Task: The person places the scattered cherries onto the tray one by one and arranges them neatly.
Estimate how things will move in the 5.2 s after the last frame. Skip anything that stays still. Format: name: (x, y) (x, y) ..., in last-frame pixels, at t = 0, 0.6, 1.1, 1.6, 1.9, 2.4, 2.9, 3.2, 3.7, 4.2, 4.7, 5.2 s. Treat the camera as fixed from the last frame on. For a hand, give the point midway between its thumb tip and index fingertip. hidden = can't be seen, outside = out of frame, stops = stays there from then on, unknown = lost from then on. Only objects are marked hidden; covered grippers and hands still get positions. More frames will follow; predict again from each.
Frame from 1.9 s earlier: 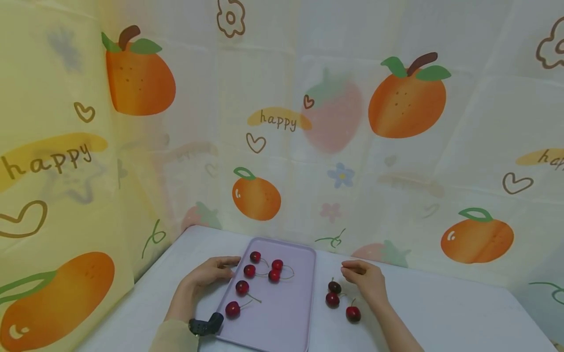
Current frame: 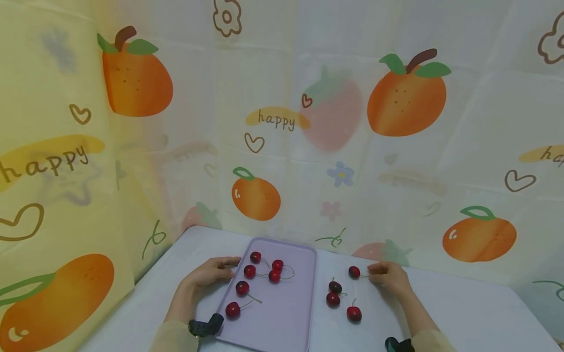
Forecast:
red cherry with long stem: (354, 272) (354, 269) (355, 272) (353, 269) (351, 265) (343, 262) (329, 259) (321, 258) (302, 261) (286, 270) (272, 282) (268, 289)
right hand: (364, 273) (364, 276) (365, 278) (364, 273) (363, 271) (355, 266) (342, 262) (334, 260) (317, 262) (298, 269) (287, 279) (283, 285)

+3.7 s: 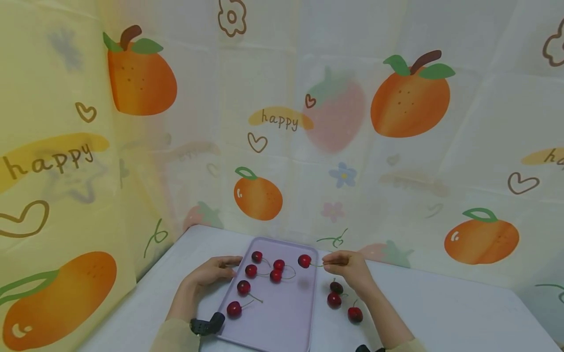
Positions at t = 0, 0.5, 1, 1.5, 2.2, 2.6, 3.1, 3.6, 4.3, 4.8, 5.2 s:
red cherry with long stem: (304, 261) (287, 269) (274, 282) (270, 289) stops
right hand: (318, 262) (300, 269) (288, 279) (284, 285) (283, 289) (282, 289) (283, 287) (290, 278) (330, 271) (347, 277) (352, 286)

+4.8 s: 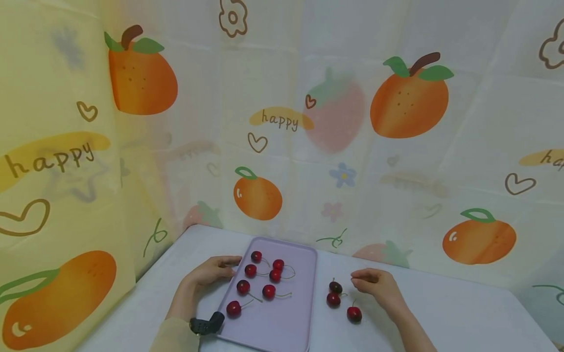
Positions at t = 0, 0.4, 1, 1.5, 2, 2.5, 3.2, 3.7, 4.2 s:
red cherry with short stem: (354, 314) (354, 314) (354, 314) (354, 314) (354, 313) (348, 306) (323, 301) (307, 290) (283, 295)
right hand: (347, 277) (351, 286) (349, 295) (348, 298) (348, 298) (343, 292) (321, 286) (307, 277) (285, 281)

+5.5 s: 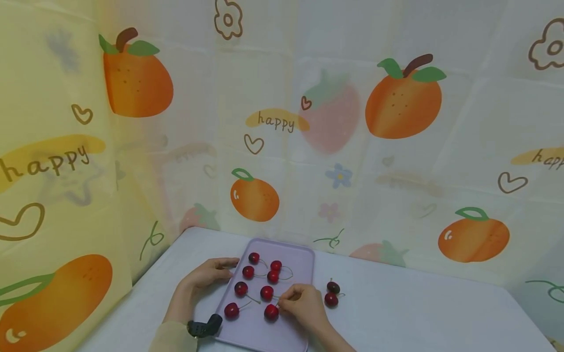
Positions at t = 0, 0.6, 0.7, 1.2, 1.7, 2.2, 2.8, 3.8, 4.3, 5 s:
right hand: (274, 301) (272, 307) (271, 308) (266, 312) (266, 310) (275, 292) (317, 266) (327, 283) (327, 284) (327, 277)

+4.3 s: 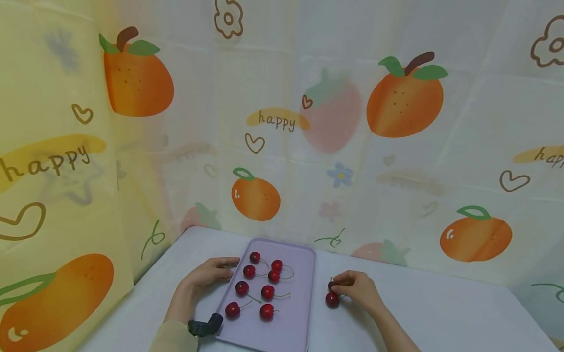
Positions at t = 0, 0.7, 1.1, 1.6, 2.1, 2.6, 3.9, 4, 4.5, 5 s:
dark red cherry: (333, 286) (333, 286) (335, 288) (335, 286) (336, 282) (329, 271) (299, 266) (298, 267) (297, 271) (297, 273)
right hand: (328, 284) (328, 277) (328, 283) (328, 285) (329, 280) (321, 270) (292, 265) (291, 266) (290, 270) (288, 273)

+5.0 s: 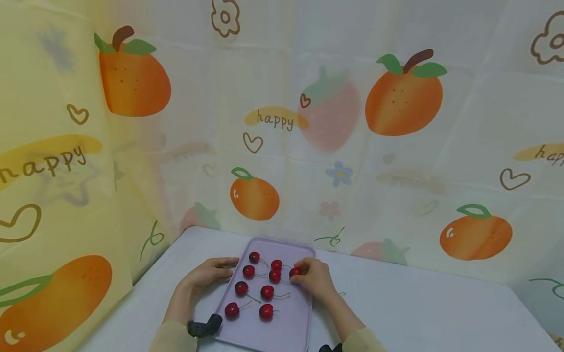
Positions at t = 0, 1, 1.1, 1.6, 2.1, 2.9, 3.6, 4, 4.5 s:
right hand: (288, 272) (307, 262) (313, 263) (333, 269) (337, 285) (336, 292) stops

